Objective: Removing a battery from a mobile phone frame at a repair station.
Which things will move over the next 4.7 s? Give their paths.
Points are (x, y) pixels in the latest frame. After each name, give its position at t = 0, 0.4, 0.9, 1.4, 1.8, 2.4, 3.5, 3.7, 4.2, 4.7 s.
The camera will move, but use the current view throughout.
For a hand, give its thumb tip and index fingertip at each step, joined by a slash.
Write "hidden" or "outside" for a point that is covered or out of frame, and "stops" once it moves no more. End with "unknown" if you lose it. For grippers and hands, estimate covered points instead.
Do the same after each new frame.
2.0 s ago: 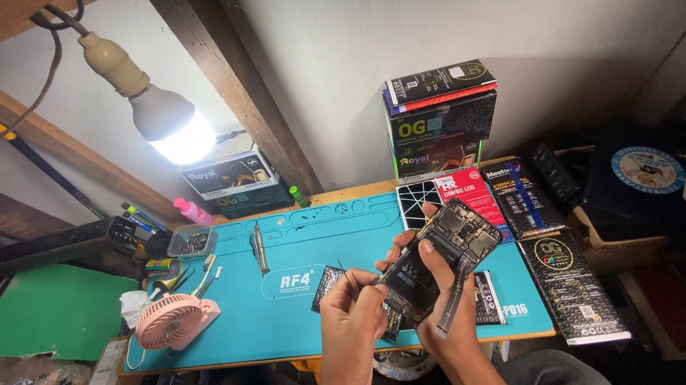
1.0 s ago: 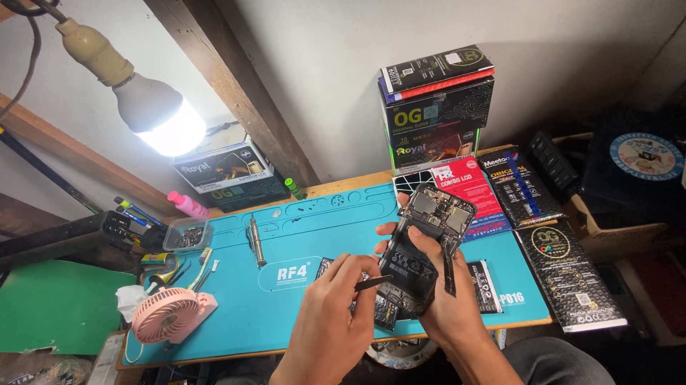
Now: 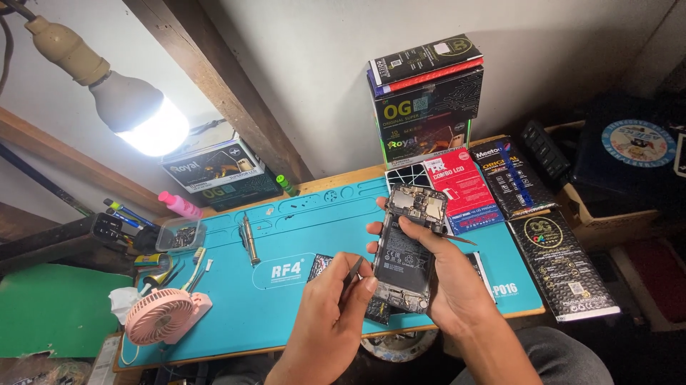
opened phone frame with battery: (409, 248) (412, 242) (437, 237) (442, 240) (450, 243) (453, 235) (455, 240) (457, 241) (471, 253) (461, 245)
thin metal pry tool: (352, 276) (331, 271) (377, 279) (381, 275) (380, 276) hidden (393, 274) (395, 271) (398, 273) (396, 277)
left hand: (372, 278)/(371, 285) (365, 265)/(354, 269) (377, 285)/(386, 295) (386, 275)/(391, 290) (380, 274)/(382, 288) (384, 262)/(384, 279) (387, 275)/(391, 291) (390, 272)/(393, 289) (395, 274)/(399, 284) (391, 268)/(389, 284)
right hand: (400, 218)/(381, 202) (406, 216)/(388, 197) (443, 210)/(430, 187) (449, 221)/(434, 186) (459, 222)/(438, 194) (470, 211)/(440, 196) (481, 213)/(455, 197) (484, 215)/(456, 195) (494, 237)/(465, 216) (490, 221)/(458, 207)

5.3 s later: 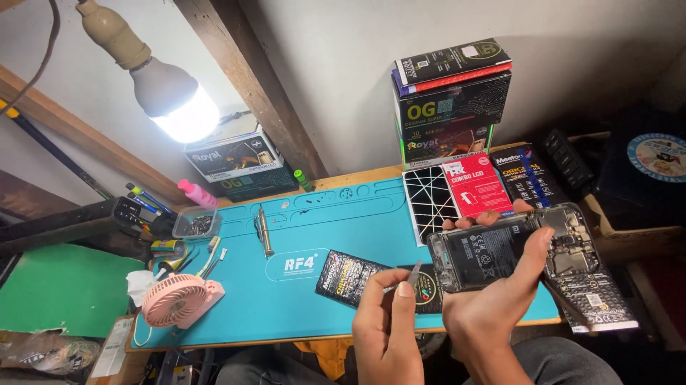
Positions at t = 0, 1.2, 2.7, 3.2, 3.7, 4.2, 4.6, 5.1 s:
opened phone frame with battery: (510, 248) (490, 239) (451, 235) (403, 245) (327, 270) (324, 242) (328, 242) (293, 252)
thin metal pry tool: (412, 279) (415, 262) hidden (276, 265) stops
crumpled white tissue: (140, 286) (140, 286) (140, 286) (140, 286) (140, 286) (140, 286) (108, 282) (148, 285)
left hand: (402, 281)/(419, 290) (417, 265)/(418, 280) (321, 284)/(329, 286) (226, 254)/(225, 243) (109, 285)/(121, 283) (147, 307)/(152, 302) (125, 288)/(125, 283) (148, 277)/(153, 267)
right hand: (547, 233)/(517, 206) (511, 226)/(483, 204) (450, 213)/(442, 199) (389, 232)/(386, 217) (315, 256)/(316, 249) (317, 227)/(322, 218) (320, 225)/(327, 218) (279, 241)/(292, 227)

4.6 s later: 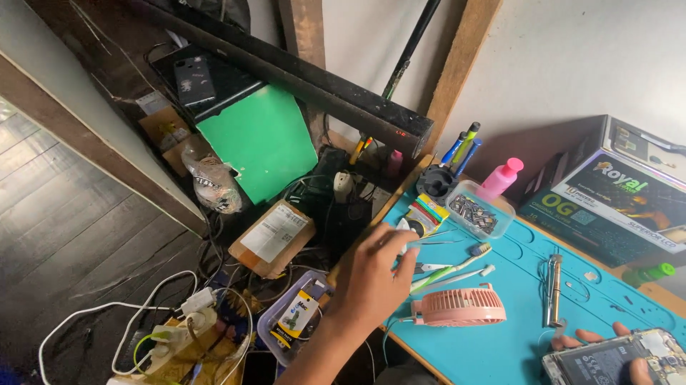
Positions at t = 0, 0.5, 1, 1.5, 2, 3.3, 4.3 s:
opened phone frame with battery: (613, 364) (615, 368) (613, 367) (633, 384) outside outside outside
clear plastic sheet: hidden hidden hidden (447, 210) outside outside outside
crumpled white tissue: (404, 230) (408, 249) (408, 264) stops
left hand: (412, 248)/(412, 240) (392, 228)/(397, 218) (396, 233)/(397, 221) (435, 221)/(436, 217) outside outside outside
right hand: (641, 349)/(619, 329) (629, 354)/(611, 325) (627, 353)/(602, 322) (662, 372)/(626, 333) outside outside outside

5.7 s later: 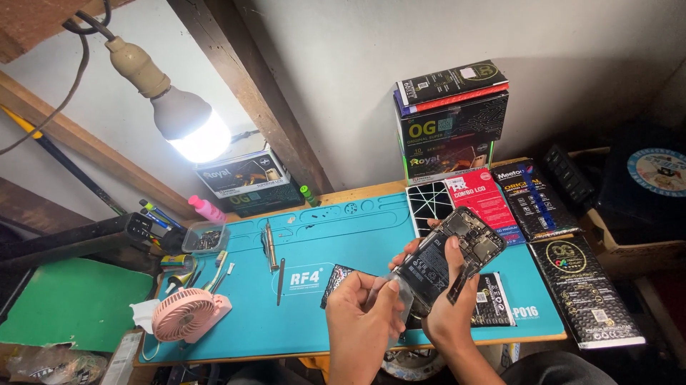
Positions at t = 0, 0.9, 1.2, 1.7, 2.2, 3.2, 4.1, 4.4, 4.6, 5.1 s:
opened phone frame with battery: (447, 260) (448, 261) (542, 240) (633, 239) (614, 235) (564, 232) (444, 251) (432, 249) (418, 259) (408, 273)
clear plastic sheet: (397, 299) (398, 293) (449, 247) (527, 233) (510, 235) (474, 243) (398, 292) (390, 299) (384, 304) (385, 334)
black Meetoo box: (348, 288) (348, 288) (376, 296) (364, 257) (364, 257) (378, 214) stops
flat black OG box: (466, 302) (466, 302) (466, 302) (458, 298) (372, 225) hidden hidden hidden hidden hidden
small pink bottle: (207, 210) (207, 210) (207, 210) (207, 210) (207, 210) (207, 210) (206, 207) (195, 205) (186, 226) (361, 265)
pink bottle cap: (195, 200) (195, 200) (195, 200) (195, 200) (195, 200) (195, 200) (200, 204) (179, 213) (158, 223) (319, 261)
left hand: (394, 279)/(392, 293) (396, 270)/(396, 287) (405, 303)/(384, 276) (437, 332)/(433, 276) (391, 248)/(371, 232) (379, 253)/(385, 226) (204, 212)/(199, 191) (184, 213)/(187, 190) (172, 227)/(179, 212) (335, 265)/(330, 268)
right hand: (455, 239)/(433, 226) (457, 239)/(436, 232) (554, 222)/(538, 203) (664, 223)/(639, 201) (639, 219)/(615, 198) (580, 217)/(559, 198) (433, 238)/(426, 227) (414, 245)/(407, 233) (401, 254)/(396, 244) (383, 261)/(381, 247)

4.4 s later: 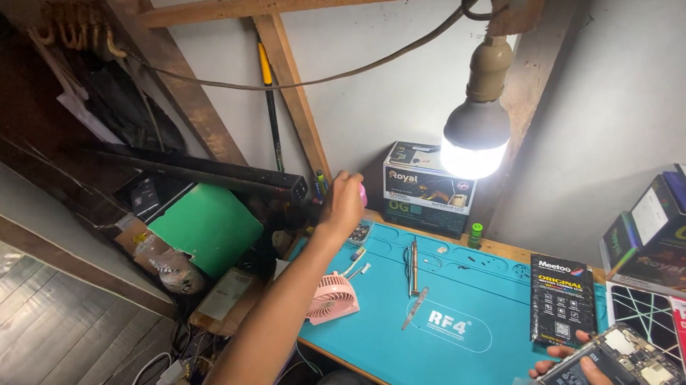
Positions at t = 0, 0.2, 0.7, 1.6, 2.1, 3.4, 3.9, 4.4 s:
opened phone frame with battery: (606, 367) (595, 374) outside outside outside outside outside outside
small pink bottle: (361, 196) (386, 226) (589, 373) (567, 363) (572, 350) outside outside (558, 376)
pink bottle cap: (367, 205) (372, 215) (578, 359) (558, 341) hidden hidden hidden hidden
left hand: (349, 199)/(359, 178) (372, 221)/(381, 209) (580, 366)/(560, 362) (555, 338)/(536, 347) (527, 365)/(506, 317) (547, 384)/(573, 378) (536, 384)/(578, 384) outside/(565, 365)
right hand: (579, 348)/(570, 328) (572, 356)/(562, 338) (613, 381)/(593, 353) (607, 378)/(593, 353) (615, 374)/(608, 350) outside/(658, 355) outside/(658, 355) outside/(662, 356)

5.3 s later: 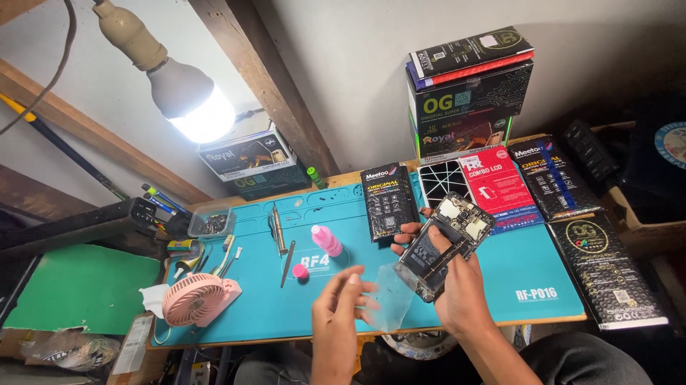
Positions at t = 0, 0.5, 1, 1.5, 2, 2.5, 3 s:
opened phone frame with battery: (443, 247) (441, 250) (441, 259) (440, 259) (444, 256) (448, 258) (451, 258)
clear plastic sheet: (389, 297) (393, 299) (398, 301) (398, 303) (405, 298) (402, 297) (407, 300)
left hand: (353, 274)/(363, 266) (385, 275)/(394, 286) (398, 278)/(398, 298) (399, 277)/(398, 290) stops
right hand: (433, 229)/(422, 215) (436, 231)/(422, 218) (440, 235)/(420, 229) (441, 233)/(422, 228) (442, 231)/(423, 229) (447, 234)/(428, 229) (451, 237)/(431, 229)

